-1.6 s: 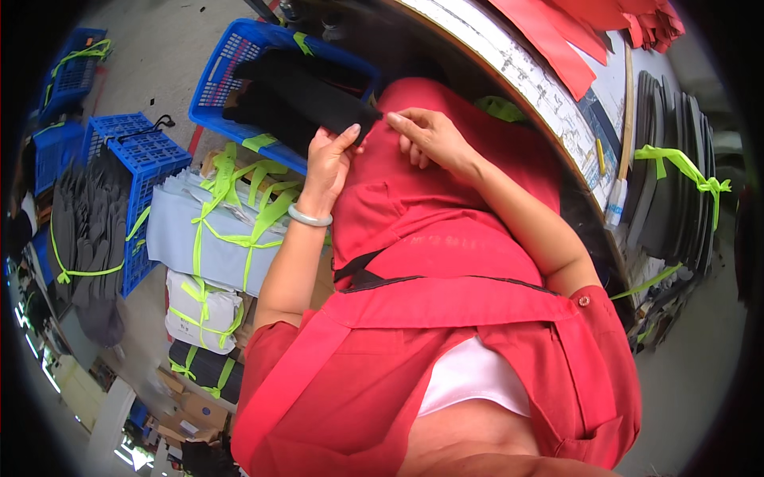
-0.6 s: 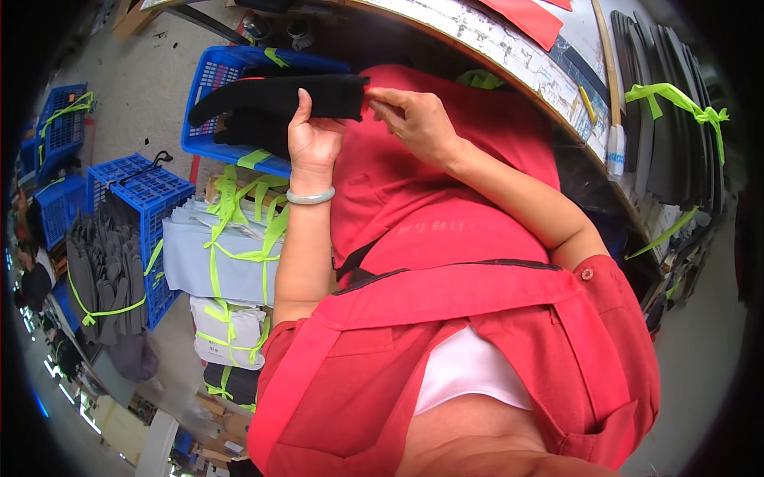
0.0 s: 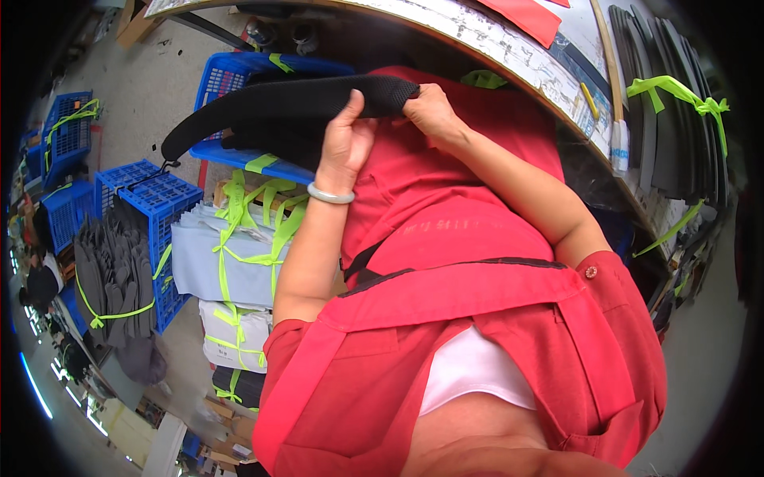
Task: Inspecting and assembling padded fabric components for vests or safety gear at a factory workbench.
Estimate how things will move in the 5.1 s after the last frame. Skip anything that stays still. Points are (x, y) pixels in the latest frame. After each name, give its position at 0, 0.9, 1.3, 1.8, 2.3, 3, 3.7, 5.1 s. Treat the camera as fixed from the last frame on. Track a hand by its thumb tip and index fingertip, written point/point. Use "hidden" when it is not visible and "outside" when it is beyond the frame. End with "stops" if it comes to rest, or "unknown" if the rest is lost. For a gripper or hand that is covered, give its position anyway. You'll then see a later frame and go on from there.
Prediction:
black padded strap: (284, 98) (302, 119) (284, 93) (285, 97) (284, 84) (293, 83) (286, 117) hidden
red and black fabric strap sleeve: (516, 11) (516, 11) (516, 11) (516, 11) (516, 11) (516, 11) (516, 11) (430, 11)
left hand: (344, 90)/(359, 83) (241, 109)/(261, 100) (354, 120)/(357, 111) (341, 117)/(348, 109) (340, 113)/(361, 114) (357, 126)/(366, 122) (333, 134)/(324, 138) (449, 41)/(470, 47)
right hand: (391, 101)/(386, 103) (392, 120)/(402, 123) (365, 113)/(370, 122) (361, 114)/(367, 124) (368, 106)/(371, 116) (365, 103)/(366, 109) (374, 109)/(375, 105) (458, 91)/(469, 63)

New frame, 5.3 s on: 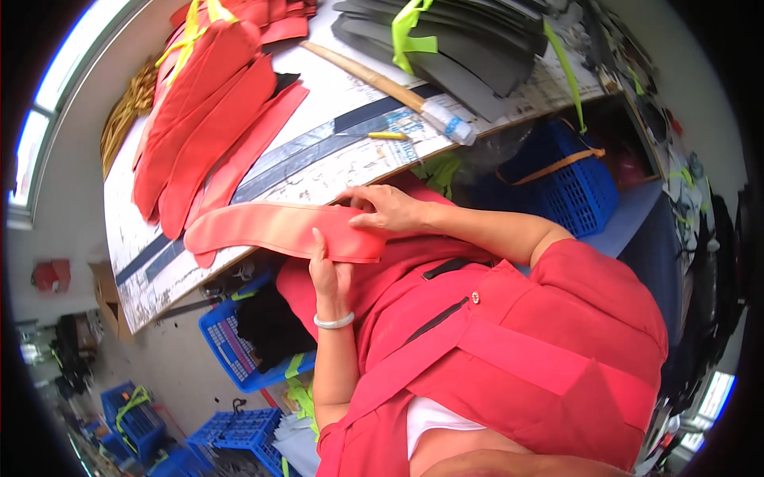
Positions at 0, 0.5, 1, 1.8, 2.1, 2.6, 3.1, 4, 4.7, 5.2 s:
red and black fabric strap sleeve: (286, 229) (355, 213) (312, 216) (224, 266) (210, 294) (209, 308) (270, 282) (284, 295) (306, 297) (306, 291)
gray foam padding strip: hidden (440, 71) (351, 224) (354, 250) (327, 272) (330, 281) (354, 274) (354, 278) (366, 286) (369, 280)
left hand: (314, 230)/(331, 213) (242, 221)/(252, 208) (240, 221)/(246, 206) (214, 262)/(211, 247) (213, 293)/(216, 272) (220, 308)/(227, 273) (251, 291)/(257, 275) (281, 300)/(284, 284) (270, 308)/(277, 304) (285, 288)/(282, 283)
right hand: (354, 219)/(339, 194) (494, 119)/(485, 97) (465, 287)/(455, 296) (295, 263)/(268, 231) (260, 273)/(256, 256) (250, 283)/(253, 262) (272, 296)/(274, 277) (288, 310)/(295, 295) (287, 296)/(286, 288) (293, 287)/(295, 276)

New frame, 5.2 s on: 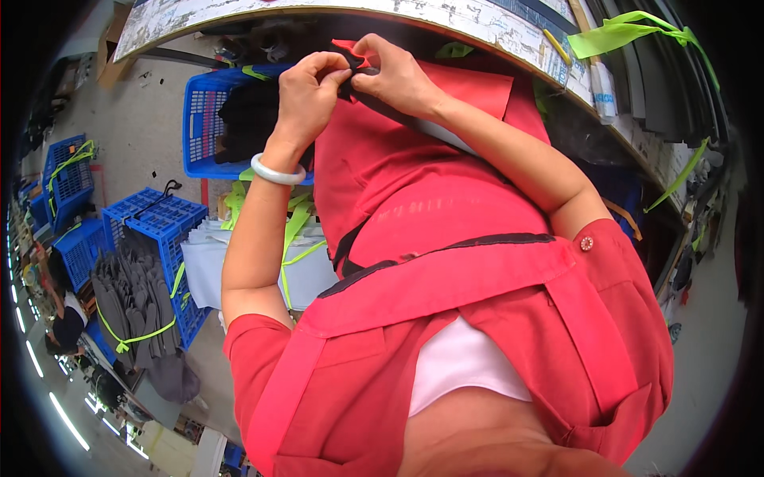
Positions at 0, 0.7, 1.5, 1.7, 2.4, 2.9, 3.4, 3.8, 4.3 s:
red and black fabric strap sleeve: (424, 74) (270, 28) (320, 63) (328, 62) (314, 60) (298, 56) (292, 55) (290, 51) (300, 52)
gray foam padding strip: (436, 131) (435, 117) (457, 144) (458, 147) (452, 144) (437, 131) (428, 129) (417, 121) (374, 98)
left hand: (344, 71)/(345, 64) (293, 15)/outside (336, 43)/(355, 39) (327, 40)/(353, 36) (351, 46)/(357, 47) (352, 46)/(359, 41) (346, 47)/(357, 43) stops
right hand: (352, 77)/(360, 69) (327, 31)/outside (391, 107)/(362, 72) (393, 108)/(365, 80) (389, 105)/(363, 81) (374, 97)/(362, 84) (388, 102)/(372, 87) (380, 99)/(356, 74) (380, 107)/(360, 86)

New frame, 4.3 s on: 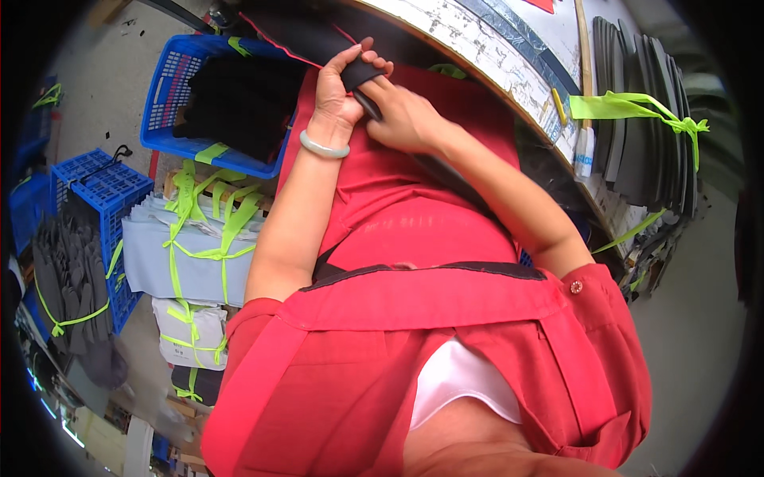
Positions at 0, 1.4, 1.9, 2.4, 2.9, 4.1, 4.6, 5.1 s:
red and black fabric strap sleeve: (308, 38) (314, 40) (324, 43) (328, 37) (328, 40) (329, 42) (331, 37) (317, 38)
gray foam padding strip: (372, 110) (375, 111) (367, 98) (365, 94) (374, 109) (379, 111) (367, 98) (361, 103)
left hand: (355, 46)/(367, 43) (360, 50)/(364, 46) (362, 46)/(368, 48) (367, 49)/(376, 50) (364, 53)/(369, 46) (364, 49)/(374, 51) (365, 52)/(383, 49) (354, 50)/(360, 46)
right hand: (376, 120)/(361, 92) (385, 119)/(368, 90) (382, 110)/(370, 89) (380, 102)/(358, 76) (394, 127)/(372, 90) (396, 122)/(379, 100) (381, 94)/(362, 75) (379, 97)/(360, 88)

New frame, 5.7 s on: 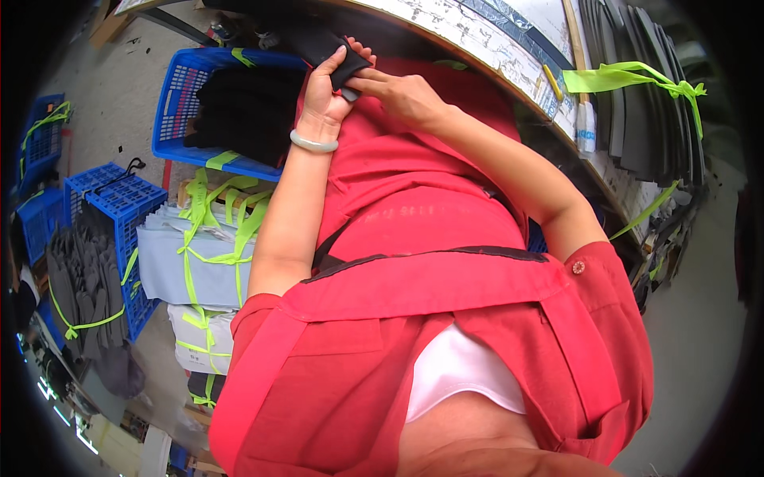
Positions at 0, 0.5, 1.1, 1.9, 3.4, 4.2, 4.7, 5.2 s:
red and black fabric strap sleeve: (304, 38) (263, 49) (354, 28) (385, 36) (269, 51) (283, 86) (275, 102) (288, 104)
left hand: (336, 46)/(354, 42) (317, 63)/(326, 56) (361, 81)/(395, 81) (385, 151)/(384, 177) (320, 78)/(333, 79) (261, 77)/(276, 71) (209, 68)/(215, 67) (195, 69)/(204, 67)
right hand: (383, 93)/(352, 82) (349, 92)/(334, 90) (335, 38)/(310, 50) (362, 6)/(344, 23) (344, 83)/(346, 81) (358, 116)/(376, 111) (362, 133)/(374, 124) (365, 136)/(378, 129)

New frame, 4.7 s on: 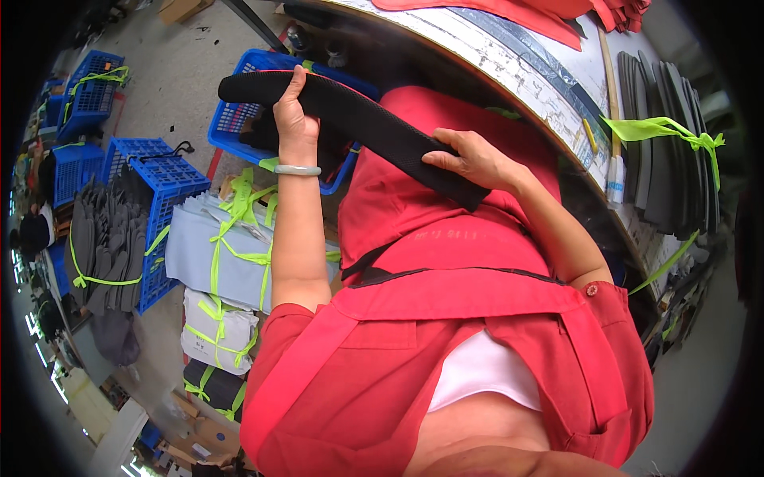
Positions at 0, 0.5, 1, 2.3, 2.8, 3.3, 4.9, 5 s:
red and black fabric strap sleeve: (352, 114) (362, 119) (423, 113) (459, 152) (427, 144) (429, 123) (404, 146) (404, 146)
thin twisted wire tool: hidden hidden hidden hidden (554, 98) (554, 86) (539, 172) (533, 173)
left hand: (294, 69)/(298, 70) (280, 66)/(287, 68) (397, 99)/(389, 85) (368, 75)/(384, 77) (280, 52)/(293, 30) (450, 122)/(462, 103) (430, 121)/(432, 115) (429, 125)/(429, 120)
right hand: (427, 157)/(436, 152) (428, 161)/(438, 158) (430, 91)/(430, 89) (405, 99)/(412, 100) (465, 101)/(457, 105) (574, 110)/(577, 113) (459, 139)/(447, 135) (452, 140)/(442, 138)

